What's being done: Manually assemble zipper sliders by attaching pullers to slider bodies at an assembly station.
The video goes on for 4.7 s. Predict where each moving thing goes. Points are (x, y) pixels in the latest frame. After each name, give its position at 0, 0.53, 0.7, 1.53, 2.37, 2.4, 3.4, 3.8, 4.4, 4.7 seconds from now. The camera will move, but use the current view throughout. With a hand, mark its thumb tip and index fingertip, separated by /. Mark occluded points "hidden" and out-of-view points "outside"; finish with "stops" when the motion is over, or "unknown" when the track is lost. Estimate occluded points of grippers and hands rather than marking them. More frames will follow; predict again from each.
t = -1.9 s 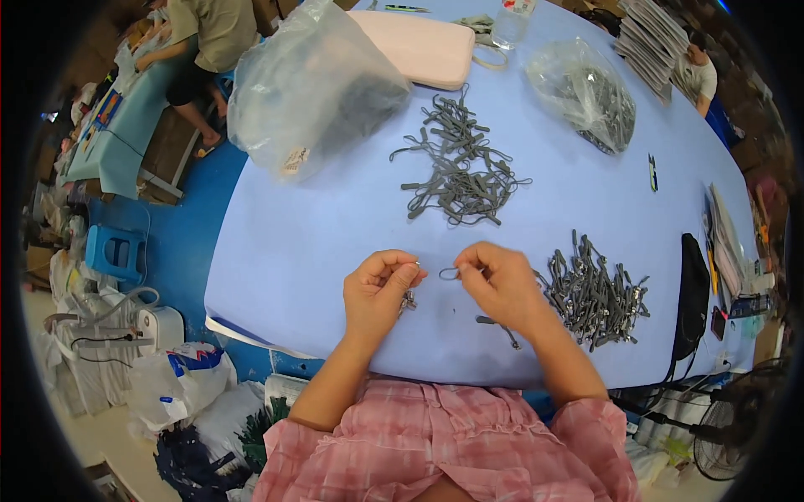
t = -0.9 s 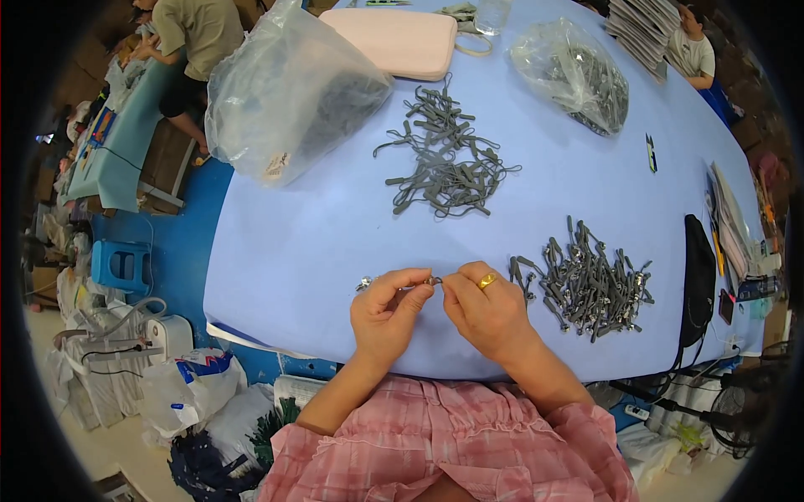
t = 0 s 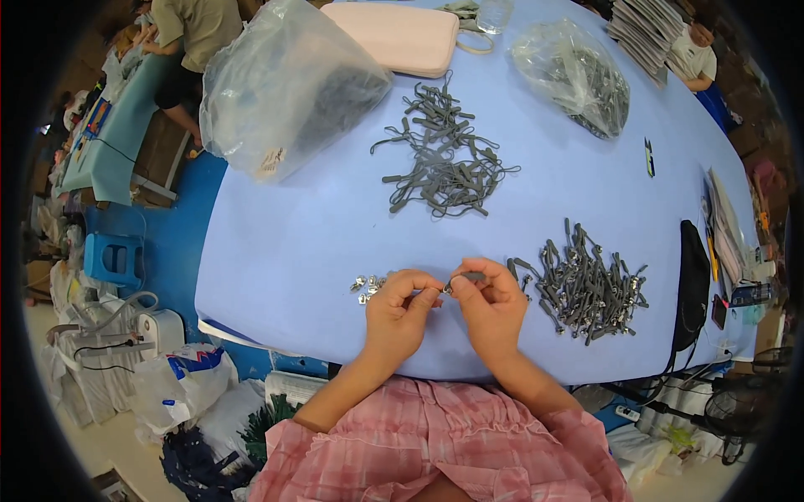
gray cord zipper puller: (465, 277) (434, 283) (431, 282) (431, 301) (479, 291) (479, 291) (479, 291) hidden hidden hidden
silver zipper slider: (443, 291) (427, 280) (425, 281) (427, 311) (506, 288) (506, 288) hidden hidden hidden hidden
gray cord zipper puller: hidden hidden hidden hidden hidden hidden (489, 239) (425, 277) (432, 291) (427, 292)
silver zipper slider: hidden hidden hidden hidden hidden hidden (407, 268) (417, 275) (410, 290) (415, 288)
left hand: (433, 289)/(439, 285) (419, 280)/(418, 262) (420, 282)/(418, 261) (426, 305)/(426, 294) (403, 294)/(395, 276) (404, 295)/(397, 278) (400, 271)/(399, 264) (418, 287)/(416, 276) (414, 293)/(415, 278) (421, 296)/(424, 280)
right hand: (457, 285)/(465, 264) (443, 297)/(436, 274) (443, 291)/(440, 276) (433, 302)/(424, 294) (494, 243)/(503, 233) (486, 223)/(496, 214) (500, 241)/(492, 231) (428, 283)/(425, 268) (446, 293)/(437, 289) (443, 295)/(436, 288)

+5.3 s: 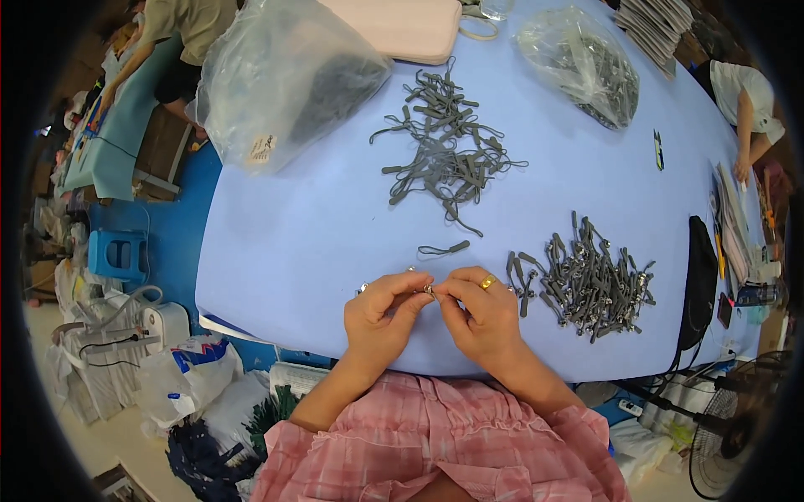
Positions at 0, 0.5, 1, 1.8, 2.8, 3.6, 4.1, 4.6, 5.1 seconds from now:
gray cord zipper puller: (435, 292) (437, 301) (412, 307) (442, 267) (440, 289) (433, 299) (433, 310) (488, 324) (488, 324)
silver zipper slider: (428, 290) (434, 303) (436, 296) (439, 285) (439, 295) (429, 310) (450, 320) hidden hidden
gray cord zipper puller: (446, 248) (446, 248) (446, 248) (446, 248) (446, 248) (446, 248) (446, 248) (442, 224) (421, 222)
silver zipper slider: (411, 269) (411, 269) (411, 269) (411, 269) (411, 269) (411, 269) (411, 269) (376, 262) (338, 254)
left hand: (428, 296)/(424, 273) (436, 307)/(435, 284) (417, 311)/(412, 306) (430, 292)/(426, 280) (426, 292)/(428, 285) (427, 305)/(430, 291) (419, 296)/(412, 289) (418, 280)/(411, 259) (337, 261)/(335, 242)
right hand: (448, 293)/(446, 284) (444, 302)/(447, 296) (425, 307)/(426, 298) (471, 280)/(480, 283) (450, 292)/(453, 287) (436, 303)/(441, 292) (455, 326)/(451, 322) (454, 230)/(456, 219) (437, 224)/(438, 219)

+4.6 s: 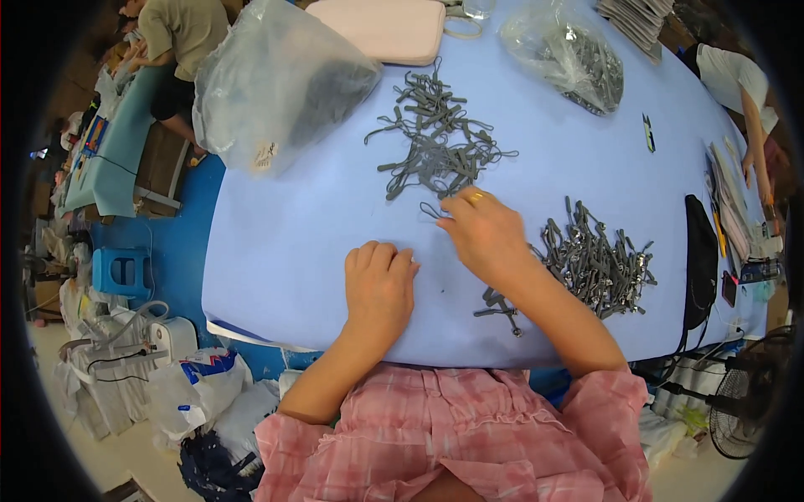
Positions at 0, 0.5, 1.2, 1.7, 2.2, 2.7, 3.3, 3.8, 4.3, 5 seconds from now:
gray cord zipper puller: (437, 215) (418, 216) (425, 284) (438, 286) (432, 271) (444, 267) (423, 271) (426, 294) (436, 319) hidden
silver zipper slider: (376, 257) (339, 250) (420, 279) (432, 285) (442, 271) (436, 282) (421, 275) (423, 299) hidden hidden
small pile of silver zipper sliders: (373, 286) (373, 286) (373, 286) (373, 286) (373, 286) (373, 286) (373, 286) (373, 286) (373, 286) (388, 264)
left hand: (419, 273)/(411, 253) (339, 257)/(336, 239) (418, 285)/(419, 265) (430, 293)/(430, 279) (426, 272)/(432, 267) (429, 271)/(428, 262) (414, 264)/(410, 247) (415, 292)/(423, 279) (426, 321)/(413, 307) (414, 274)/(405, 249)
right hand: (450, 222)/(451, 211) (434, 219)/(435, 213) (440, 284)/(440, 278) (444, 290)/(448, 286) (449, 275)/(454, 262) (440, 274)/(441, 256) (438, 281)/(435, 263) (434, 292)/(441, 294) (448, 322)/(444, 330) (518, 269)/(522, 257)

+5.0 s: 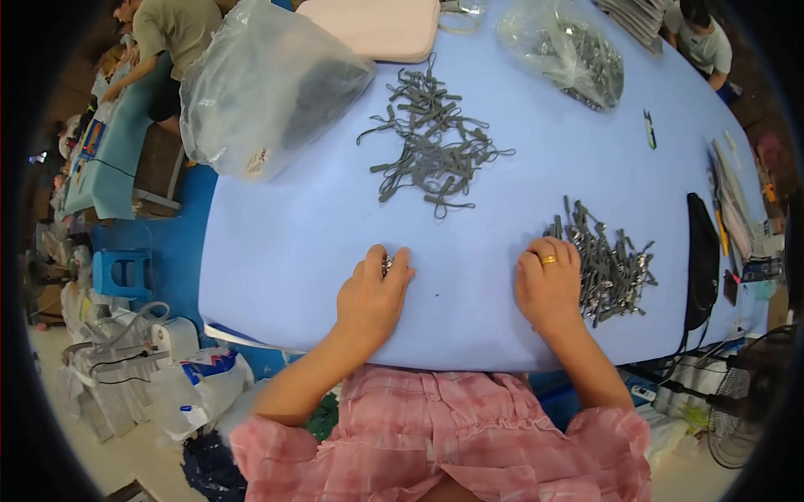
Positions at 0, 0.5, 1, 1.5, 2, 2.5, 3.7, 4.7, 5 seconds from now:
gray cord zipper puller: (461, 206) (474, 207) (460, 270) (433, 280) (441, 286) (443, 287) (440, 282) (444, 331) (445, 329)
silver zipper slider: hidden (408, 226) (422, 276) (429, 275) (439, 284) (441, 284) (427, 290) hidden hidden
small pile of silver zipper sliders: (387, 265) (415, 217) (410, 242) stops
left hand: (413, 275)/(404, 250) (420, 231)/(418, 223) (422, 282)/(426, 266) (422, 280)/(426, 262) (433, 288)/(437, 276) (434, 289)/(435, 276) (419, 281)/(419, 269) (437, 341)/(447, 324) (442, 332)/(439, 316)
right hand: (520, 271)/(524, 258) (491, 221)/(491, 210) (469, 260)/(459, 255) (447, 283)/(446, 276) (455, 291)/(456, 284) (458, 291)/(458, 284) (450, 286)/(442, 262) (441, 349)/(444, 335) (455, 326)/(448, 329)

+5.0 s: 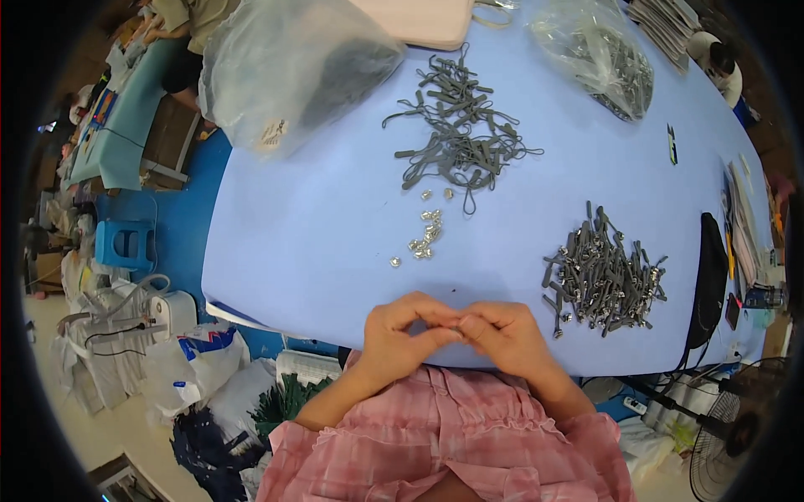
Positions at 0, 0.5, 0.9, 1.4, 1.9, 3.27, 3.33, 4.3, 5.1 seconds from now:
gray cord zipper puller: (457, 326) (493, 308) (493, 308) (493, 308) (493, 308) (493, 308) (493, 308) hidden hidden
gray cord zipper puller: hidden hidden (470, 242) (525, 257) (550, 283) (506, 274) (498, 273) (468, 302) (484, 298)
silver zipper slider: (394, 261) (402, 262) (407, 262) (505, 298) (511, 306) (477, 299) (472, 294) (465, 308) hidden
left hand: (451, 329)/(450, 312) (402, 266)/(401, 249) (402, 268)/(408, 260) (430, 278)/(437, 266) (498, 302)/(513, 293) (470, 298)/(474, 291) (466, 294)/(469, 286) (459, 304)/(465, 291) (460, 225)/(461, 207)
right hand: (465, 324)/(457, 326) (502, 223)/(489, 210) (477, 244)/(473, 240) (523, 261)/(521, 257) (558, 288)/(555, 282) (493, 282)/(489, 267) (490, 281)/(485, 266) (479, 305)/(476, 292) (507, 309)/(507, 298)

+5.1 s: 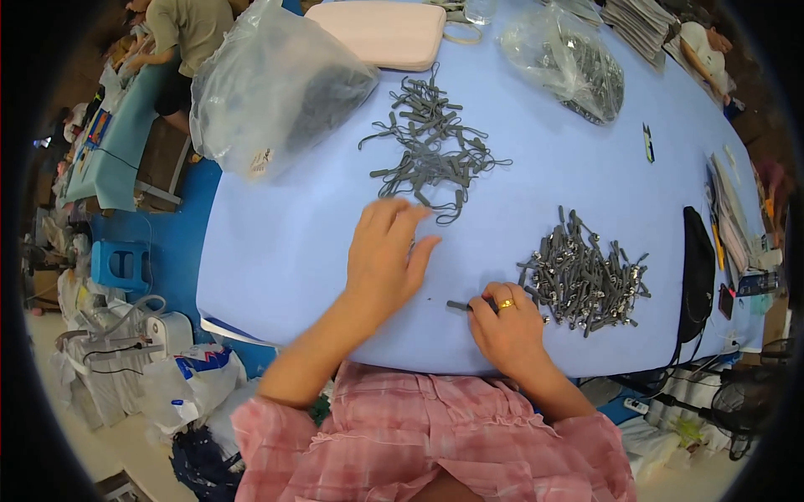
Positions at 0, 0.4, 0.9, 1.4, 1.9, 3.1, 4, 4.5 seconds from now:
gray cord zipper puller: (457, 205) (453, 205) (440, 256) (420, 282) (424, 284) (460, 286) (456, 273) (435, 292)
silver zipper slider: hidden hidden (383, 266) (409, 276) (415, 281) (459, 308) (446, 287) (433, 294)
left hand: (430, 237)/(428, 220) (419, 216)/(424, 205) (382, 269)/(386, 250) (405, 280)/(411, 263) (413, 285)/(417, 272) (444, 287)/(445, 278) (440, 294)/(441, 278) (429, 293)/(425, 269)
right hand: (483, 316)/(482, 305) (470, 232)/(461, 222) (456, 261)/(456, 258) (437, 285)/(440, 279) (439, 287)/(445, 286) (458, 281)/(454, 264) (462, 278)/(464, 259) (447, 301)/(445, 286)

